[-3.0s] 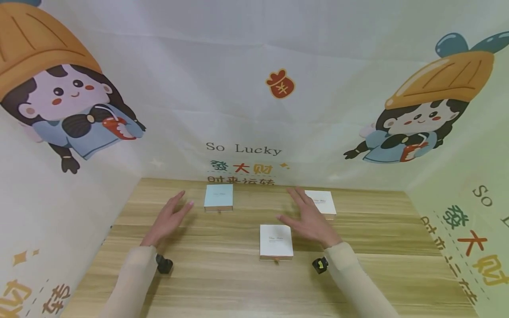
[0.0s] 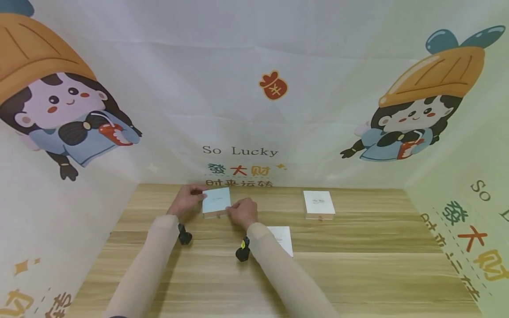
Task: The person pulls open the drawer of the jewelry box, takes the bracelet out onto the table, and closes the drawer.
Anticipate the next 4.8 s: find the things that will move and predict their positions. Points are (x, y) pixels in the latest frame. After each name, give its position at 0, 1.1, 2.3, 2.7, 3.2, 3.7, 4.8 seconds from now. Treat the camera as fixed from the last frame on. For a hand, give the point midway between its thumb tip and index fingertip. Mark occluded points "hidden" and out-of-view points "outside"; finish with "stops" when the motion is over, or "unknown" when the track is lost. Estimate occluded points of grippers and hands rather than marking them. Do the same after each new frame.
light blue jewelry box with drawer: (216, 201) (213, 212) (214, 216) stops
left hand: (204, 190) (198, 211) (200, 212) (211, 206) (217, 212) stops

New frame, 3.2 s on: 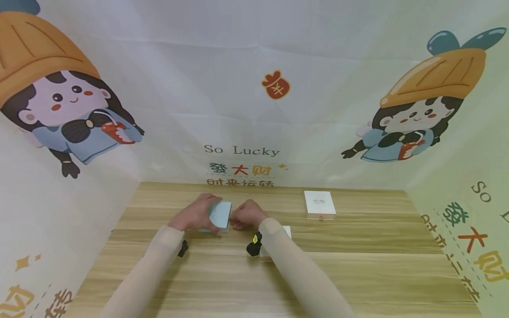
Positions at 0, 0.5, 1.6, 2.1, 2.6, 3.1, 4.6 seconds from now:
right hand: (227, 215) (226, 213) (227, 214) (232, 213) (237, 213) (240, 214) (250, 213)

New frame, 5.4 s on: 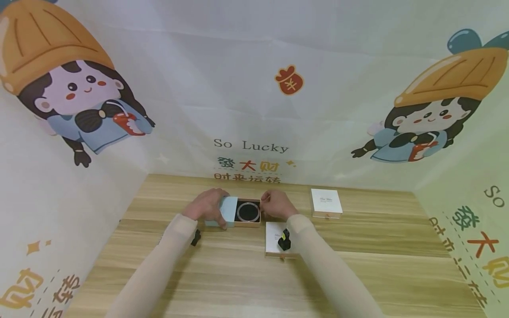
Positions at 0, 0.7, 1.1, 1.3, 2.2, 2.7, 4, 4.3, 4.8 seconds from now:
translucent bangle bracelet: (248, 211) (246, 211) (243, 210) (243, 210) (241, 210) (241, 209) (222, 250) (217, 271) (215, 296)
right hand: (255, 201) (238, 204) (236, 207) (235, 207) (234, 211) (233, 207) (212, 242) (207, 264) (207, 288)

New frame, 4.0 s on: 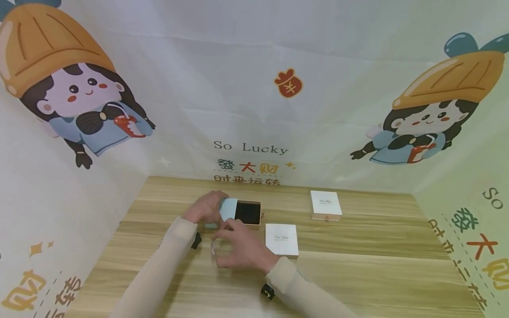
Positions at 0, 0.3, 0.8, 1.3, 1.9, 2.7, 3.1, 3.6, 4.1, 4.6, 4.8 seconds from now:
translucent bangle bracelet: (221, 251) (216, 273) (215, 297) (216, 300) (215, 299) (219, 295) stops
right hand: (212, 243) (207, 266) (207, 290) (207, 292) (205, 291) (206, 257) (220, 227) (240, 201) (256, 197) (258, 210) (256, 212)

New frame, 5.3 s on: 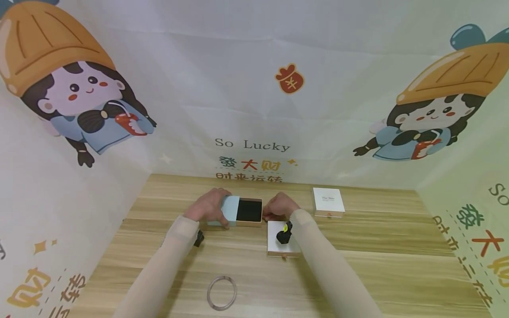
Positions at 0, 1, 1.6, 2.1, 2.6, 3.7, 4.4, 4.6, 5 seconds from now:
left hand: (227, 207) (227, 207) (227, 207) (227, 207) (227, 207) (226, 200) (208, 204) stops
right hand: (257, 210) (251, 210) (247, 209) (243, 209) (238, 208) (239, 199) (230, 198) stops

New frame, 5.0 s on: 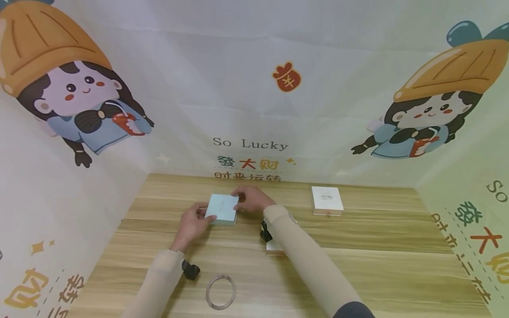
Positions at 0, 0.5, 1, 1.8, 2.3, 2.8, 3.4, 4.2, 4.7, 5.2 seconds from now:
left hand: (209, 207) (208, 204) (209, 199) (210, 193) (211, 191) (212, 191) (211, 191) (214, 186) (227, 194) (245, 205)
right hand: (229, 198) (232, 202) (234, 204) (232, 209) (228, 212) (230, 215) (232, 205) (249, 204) (265, 207) (279, 214)

